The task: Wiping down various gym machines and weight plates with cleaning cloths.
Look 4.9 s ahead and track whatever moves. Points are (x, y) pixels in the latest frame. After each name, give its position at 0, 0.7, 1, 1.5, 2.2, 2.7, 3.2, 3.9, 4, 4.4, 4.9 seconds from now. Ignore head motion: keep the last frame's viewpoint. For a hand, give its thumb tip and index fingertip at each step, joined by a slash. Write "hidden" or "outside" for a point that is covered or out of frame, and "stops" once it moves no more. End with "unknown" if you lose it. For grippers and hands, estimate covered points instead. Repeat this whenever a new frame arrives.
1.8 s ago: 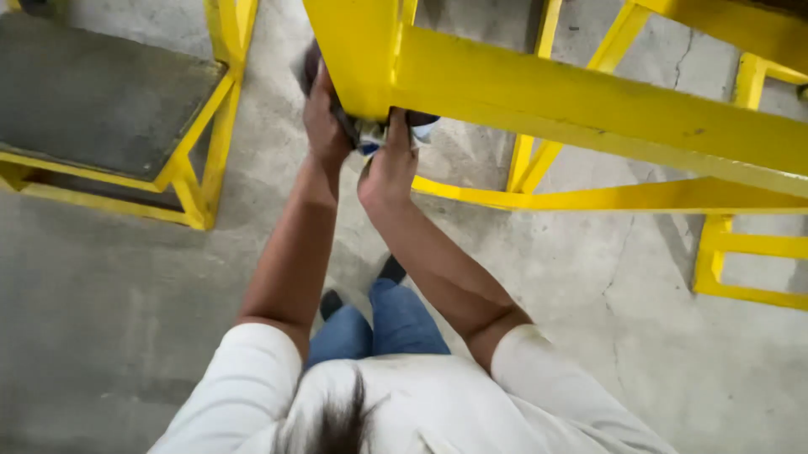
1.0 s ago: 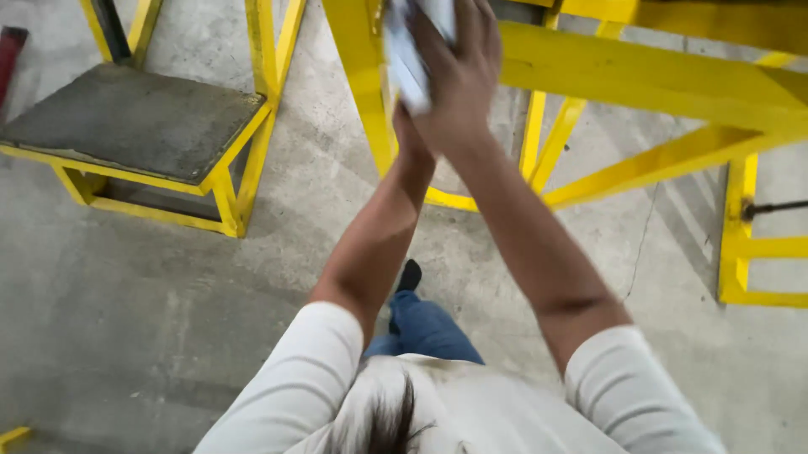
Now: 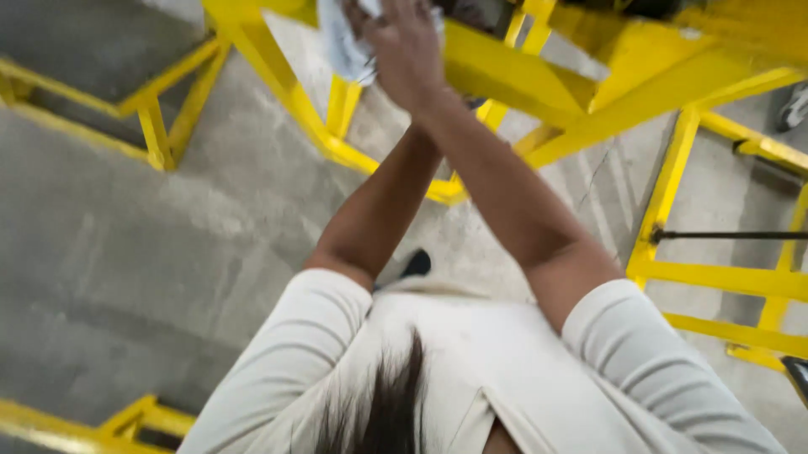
dark grey cleaning cloth: (470, 101) (507, 172) (478, 143) (370, 88) (263, 53) (275, 49) (401, 76) (474, 176) (496, 141) (517, 154) (498, 153)
white, blue and brown cleaning cloth: (360, 38) (540, 118) (492, 64) (345, 17) outside outside (453, 61) (578, 207) (610, 176) (603, 157) (608, 158)
left hand: (380, 38)/(419, 23) (477, 125)/(523, 123) (437, 103)/(492, 101) (350, 52)/(377, 35) outside (247, 17)/outside (441, 73)/(376, 72) (470, 147)/(478, 166) (486, 123)/(496, 134) (525, 124)/(539, 116) (509, 137)/(517, 136)
right hand: (385, 45)/(355, 11) (528, 144)/(529, 101) (486, 68)/(479, 33) (345, 31)/(346, 1) outside (320, 22)/outside (451, 69)/(456, 64) (615, 201)/(597, 173) (638, 181)/(629, 150) (584, 154)/(592, 138) (613, 152)/(607, 133)

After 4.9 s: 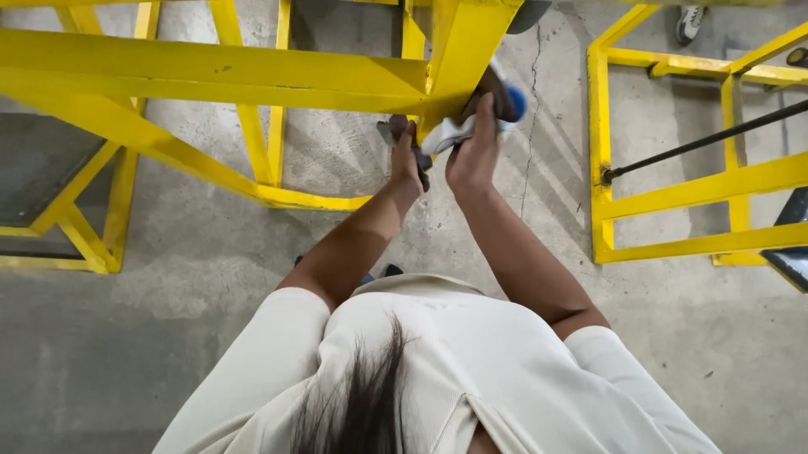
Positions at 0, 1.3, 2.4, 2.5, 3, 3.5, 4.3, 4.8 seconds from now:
dark grey cleaning cloth: (404, 141) (431, 147) (420, 119) (425, 116) (413, 153) (416, 160) (424, 157) (418, 153)
white, blue and brown cleaning cloth: (486, 111) hidden (470, 110) (471, 111) (457, 102) (437, 89) (454, 84) (441, 96)
left hand: (407, 123)/(416, 120) (411, 124)/(431, 118) (416, 98)/(433, 85) (424, 101)/(430, 93) (395, 135)/(417, 121) (403, 149)/(405, 132) (411, 148)/(420, 131) (406, 141)/(408, 124)
right hand: (486, 104)/(478, 89) (449, 91)/(437, 88) (468, 100)/(454, 92) (467, 95)/(450, 93) (456, 89)/(436, 86) (433, 72)/(416, 83) (456, 71)/(435, 70) (431, 86)/(420, 98)

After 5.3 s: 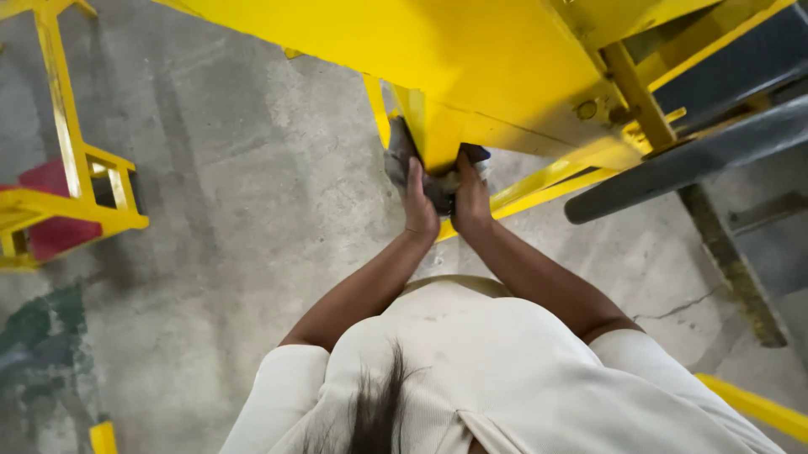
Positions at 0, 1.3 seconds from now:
dark grey cleaning cloth: (407, 164) (416, 185)
left hand: (409, 159)/(407, 134) (427, 175)/(412, 159)
right hand: (455, 163)/(443, 149) (468, 154)/(450, 147)

